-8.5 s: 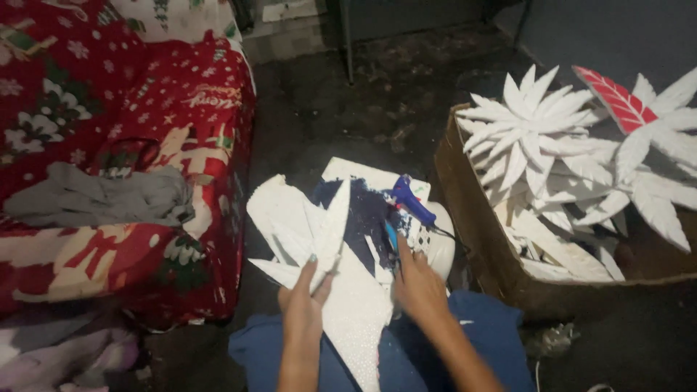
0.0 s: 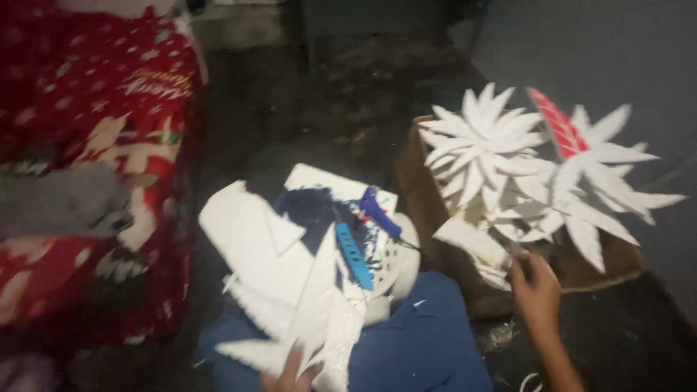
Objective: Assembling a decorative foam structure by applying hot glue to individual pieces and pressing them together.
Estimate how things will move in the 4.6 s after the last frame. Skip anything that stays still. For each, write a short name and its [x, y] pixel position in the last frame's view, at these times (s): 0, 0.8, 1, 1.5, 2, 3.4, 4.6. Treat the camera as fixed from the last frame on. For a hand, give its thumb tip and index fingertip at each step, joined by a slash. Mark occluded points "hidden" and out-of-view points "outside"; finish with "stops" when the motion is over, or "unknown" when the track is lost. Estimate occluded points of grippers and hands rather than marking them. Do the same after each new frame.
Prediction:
white foam leaf cluster: [300, 321] [325, 311] [325, 308] [336, 315] [339, 321] [341, 319] [311, 314]
long curved white foam leaf: [475, 244] [386, 321] [395, 314] [410, 315] [415, 313] [427, 350] [382, 316]
left hand: [317, 363]/[318, 365] [331, 340]/[324, 339] [336, 337]/[312, 327] [350, 338]/[323, 326] [351, 343]/[322, 329] [351, 343]/[318, 330] [326, 337]/[310, 327]
right hand: [514, 263]/[516, 264] [430, 315]/[426, 302] [424, 306]/[437, 281] [382, 309]/[383, 295] [384, 312]/[386, 309] [381, 325]/[383, 312] [345, 317]/[342, 303]

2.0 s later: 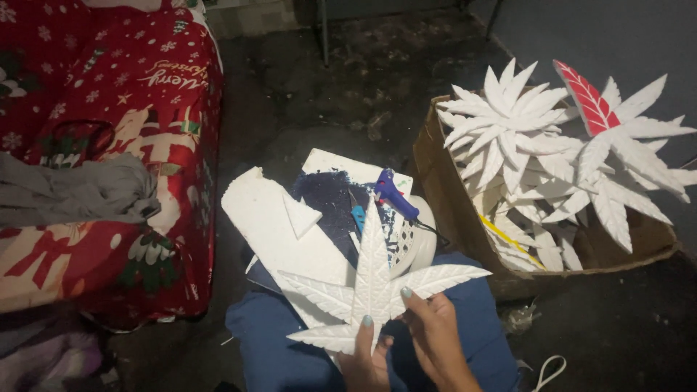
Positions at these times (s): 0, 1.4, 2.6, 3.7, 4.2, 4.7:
white foam leaf cluster: [359, 299] [361, 297] [332, 293] [298, 293] [318, 286] [318, 281]
purple hot glue gun: [394, 195] [394, 195] [394, 195] [414, 191] [416, 287] [412, 292]
long curved white foam leaf: [436, 279] [447, 310] [402, 282] [317, 305] stops
left hand: [372, 320]/[343, 307] [371, 319]/[339, 308] [347, 315]/[331, 306] [304, 317]/[309, 318] [322, 309]/[334, 308] [327, 309]/[330, 304]
right hand: [404, 291]/[405, 288] [400, 303]/[402, 290] [365, 295]/[362, 282] [409, 208]/[418, 197] [417, 303]/[406, 308] [413, 310]/[403, 305]

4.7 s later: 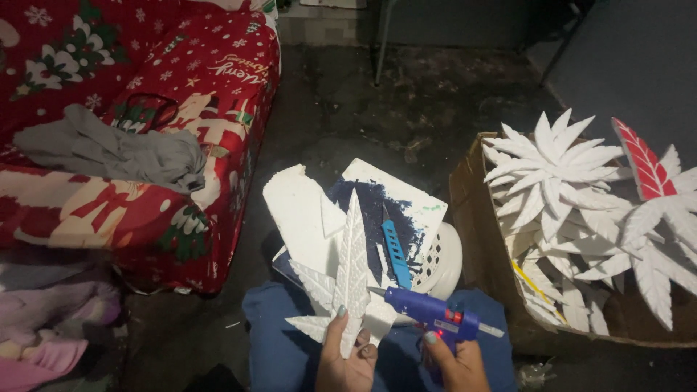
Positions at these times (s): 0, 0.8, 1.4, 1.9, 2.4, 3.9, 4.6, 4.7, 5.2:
white foam leaf cluster: [342, 283] [338, 284] [277, 302] [282, 305] [284, 302] [299, 299] [303, 297] [294, 297] [304, 298]
purple hot glue gun: [433, 314] [422, 338] [408, 209] [407, 220] stops
long curved white foam leaf: [377, 305] [377, 305] [377, 305] [316, 277] [287, 295] [290, 318] [301, 321] [302, 319] [292, 325]
left hand: [346, 312]/[349, 308] [339, 311]/[345, 305] [287, 325]/[294, 332] [287, 328]/[289, 327] [309, 349]/[296, 323] [302, 324]/[286, 323] [304, 325]/[305, 329] [302, 334]/[296, 329] [306, 327]/[295, 320]
right hand: [429, 333]/[418, 327] [426, 359]/[429, 361] [420, 234]/[422, 206] [359, 286]/[325, 288] [362, 275]/[344, 276] [372, 289]/[347, 281] [376, 293]/[353, 287] stops

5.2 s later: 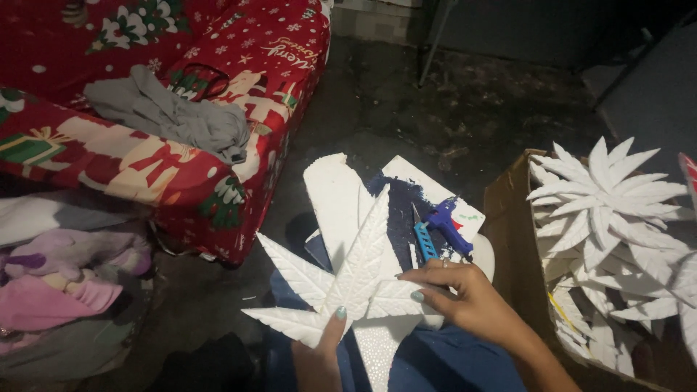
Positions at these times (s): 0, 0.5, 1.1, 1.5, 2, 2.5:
white foam leaf cluster: [343, 283] [348, 285] [350, 286] [342, 285] [369, 299] [394, 317]
long curved white foam leaf: [397, 298] [396, 300] [398, 301] [389, 290] [433, 275] [466, 282]
left hand: [343, 310]/[330, 302] [348, 311]/[335, 298] [352, 314]/[331, 299] [344, 318]/[331, 301] [381, 329]/[363, 316] [399, 354]/[369, 326]
right hand: [420, 289]/[400, 277] [417, 290]/[398, 280] [420, 294]/[401, 281] [420, 288]/[406, 265] [407, 305]/[415, 300] [436, 313]/[435, 291]

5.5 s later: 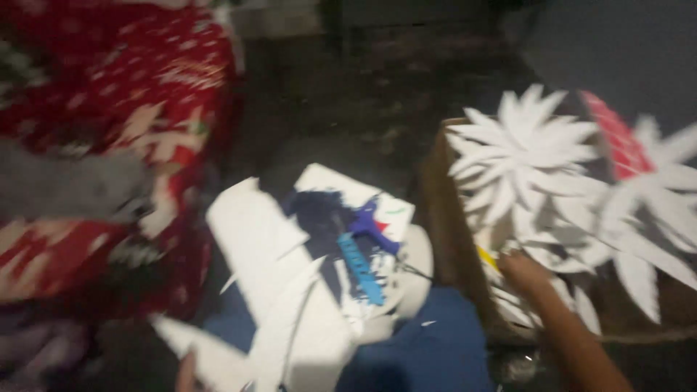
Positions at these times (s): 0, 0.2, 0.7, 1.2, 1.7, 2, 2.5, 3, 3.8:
white foam leaf cluster: [251, 354] [266, 357] [308, 352] [310, 343] [310, 344] [306, 341] [294, 355] [296, 353] [285, 329]
long curved white foam leaf: [289, 305] [307, 299] [348, 296] [351, 292] [360, 289] [353, 288] [339, 295] [343, 293] [332, 278]
short white foam leaf: hidden hidden [462, 293] [389, 341] [381, 329] [373, 324] [382, 327] [370, 327] [364, 298]
left hand: [196, 351]/[220, 356] [267, 376]/[207, 335] [301, 367]/[258, 326] [316, 372]/[255, 317] [295, 367]/[245, 304] [227, 374]/[186, 338] [293, 369]/[245, 319] [323, 370]/[246, 322] [299, 338]/[244, 286]
right hand: [507, 274]/[503, 270] [531, 280]/[532, 270] [472, 342]/[479, 330] [365, 364]/[370, 336] [356, 355]/[366, 316] [350, 346]/[361, 311] [366, 353]/[371, 321] [351, 348]/[360, 316] [344, 321]/[347, 300]

